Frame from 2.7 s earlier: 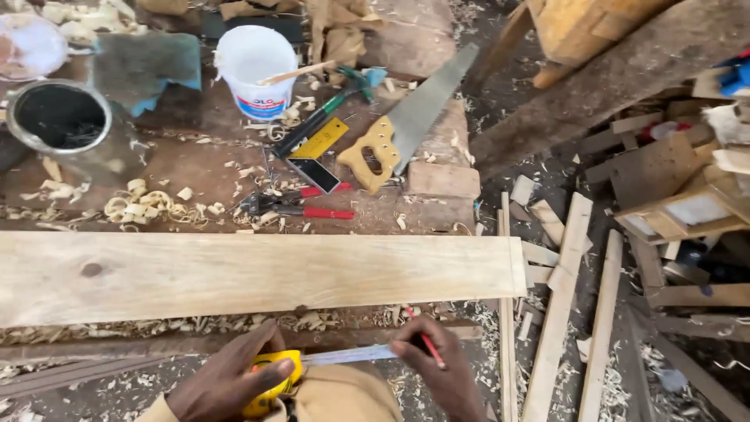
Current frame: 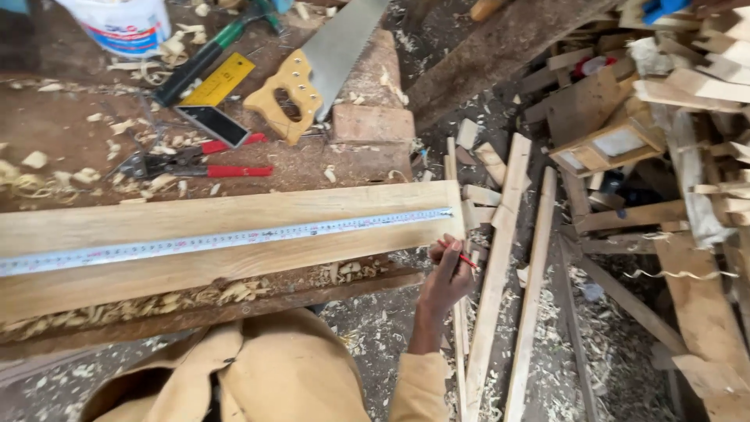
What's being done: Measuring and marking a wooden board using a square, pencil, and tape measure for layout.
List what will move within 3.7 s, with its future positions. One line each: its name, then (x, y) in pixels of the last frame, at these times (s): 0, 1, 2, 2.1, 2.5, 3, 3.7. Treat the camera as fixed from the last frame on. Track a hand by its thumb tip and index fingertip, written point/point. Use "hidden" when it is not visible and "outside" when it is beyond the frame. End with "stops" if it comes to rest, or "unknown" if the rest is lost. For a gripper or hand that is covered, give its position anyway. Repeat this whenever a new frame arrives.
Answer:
red pencil: (464, 258) (344, 238) (344, 246) (299, 251) (113, 260) (78, 271) (66, 273)
right hand: (456, 244)/(443, 237) (325, 242)/(318, 238) (315, 245)/(313, 238) (272, 250)/(270, 243) (81, 265)/(85, 258) (53, 273)/(57, 268) (35, 275)/(38, 272)

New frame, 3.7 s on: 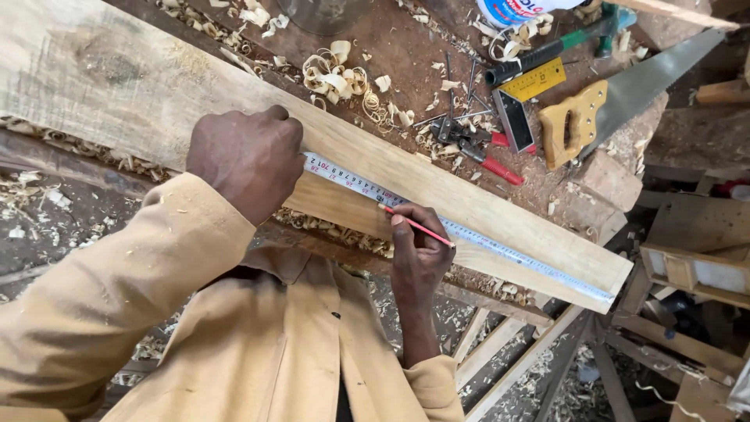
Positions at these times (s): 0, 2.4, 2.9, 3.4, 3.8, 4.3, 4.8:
yellow tape measure: (322, 169) hidden outside outside hidden hidden hidden
red pencil: (418, 226) hidden (39, 101) (19, 81) outside outside outside

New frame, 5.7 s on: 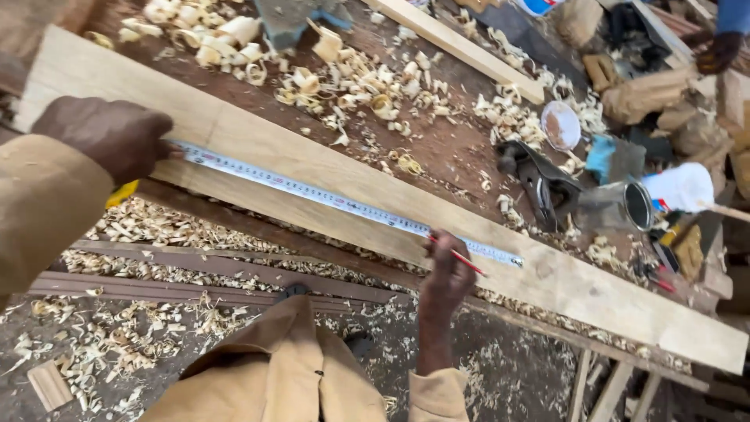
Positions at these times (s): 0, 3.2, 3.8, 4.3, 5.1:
red pencil: (459, 256) (567, 299) (642, 332) (622, 332) (586, 331)
yellow and black try square: (669, 240) (669, 240) (669, 240) (669, 240) (511, 274)
right hand: (445, 241)/(436, 234) (583, 303)/(577, 294) (640, 312)/(620, 299) (659, 254)/(668, 250) (576, 312)/(576, 298)

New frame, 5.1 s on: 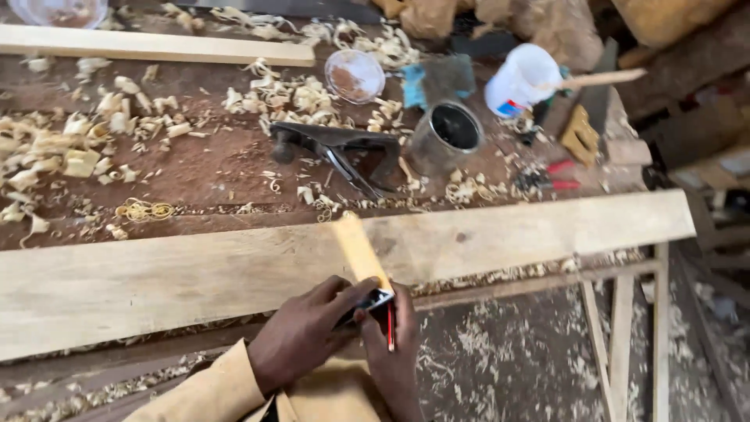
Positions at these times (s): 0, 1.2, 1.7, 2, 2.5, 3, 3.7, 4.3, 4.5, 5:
red pencil: (390, 325) (385, 290) (367, 262) (369, 276) (376, 313) (230, 339) (104, 313) (111, 290) (114, 332) (247, 407)
yellow and black try square: (364, 265) (333, 283) (331, 285) (335, 281) (232, 296) (148, 303) (179, 290) (177, 291) (168, 292) (139, 292)
left hand: (358, 331)/(372, 278) (308, 331)/(325, 284) (308, 329)/(328, 278) (308, 325)/(329, 276) (193, 363)/(215, 314) (73, 383)/(72, 334) (61, 386)/(67, 336) (68, 380)/(84, 327) (64, 381)/(77, 328) (46, 391)/(47, 347)
right hand: (367, 309)/(376, 286) (370, 275)/(366, 269) (351, 253)/(347, 245) (351, 272)/(344, 263) (357, 310)/(354, 315) (197, 343)/(205, 342) (72, 313)/(91, 295) (79, 294)/(84, 297) (74, 338)/(82, 341) (222, 416)/(227, 409)

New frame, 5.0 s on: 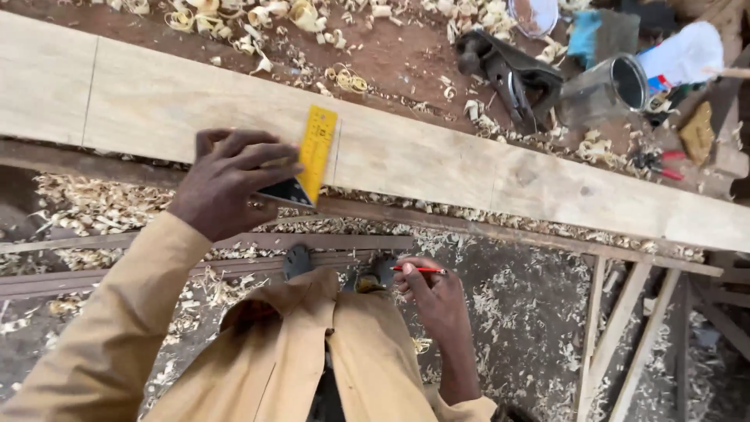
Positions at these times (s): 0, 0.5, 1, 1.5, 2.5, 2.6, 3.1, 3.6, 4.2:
red pencil: (422, 270) (502, 316) (587, 381) (637, 362) (710, 217) (708, 212) (683, 260) (745, 274) outside
yellow and black try square: (314, 157) (420, 256) (563, 287) (645, 232) (646, 223) (643, 220) (641, 224) (710, 230) (736, 239)
left hand: (279, 206)/(299, 168) (415, 296)/(418, 284) (549, 323)/(568, 305) (625, 259)/(643, 251) (634, 250)/(654, 220) (629, 252)/(652, 220) (630, 254)/(647, 222) (703, 259)/(714, 230) (730, 265)/(740, 239)
right hand: (406, 269)/(396, 269) (493, 315)/(476, 312) (584, 372)/(558, 369) (632, 352)/(610, 346) (709, 210)/(694, 205) (707, 208)/(694, 202) (678, 255)/(664, 254) (744, 269)/(726, 266) outside

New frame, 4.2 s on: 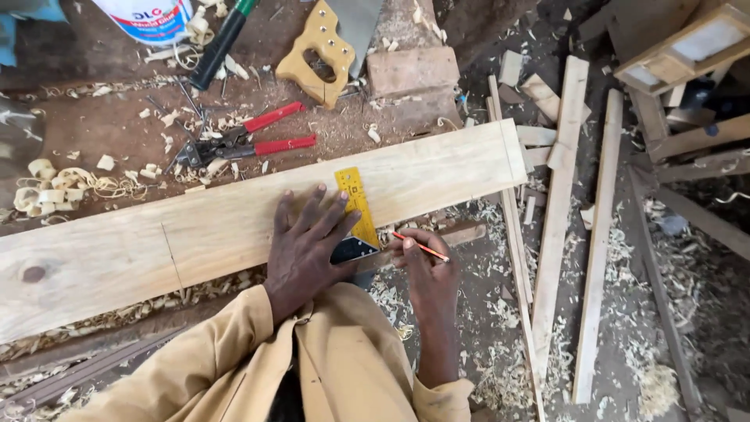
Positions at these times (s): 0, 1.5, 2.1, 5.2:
red pencil: (421, 246) (481, 234) (544, 162) hidden
yellow and black try square: (356, 213) (361, 217) (317, 235) hidden
left hand: (362, 257)/(358, 212) (376, 265)/(360, 218) (340, 279)/(331, 258) unknown
right hand: (407, 239)/(399, 233) (463, 226)/(454, 229) (524, 163)/(521, 154) outside

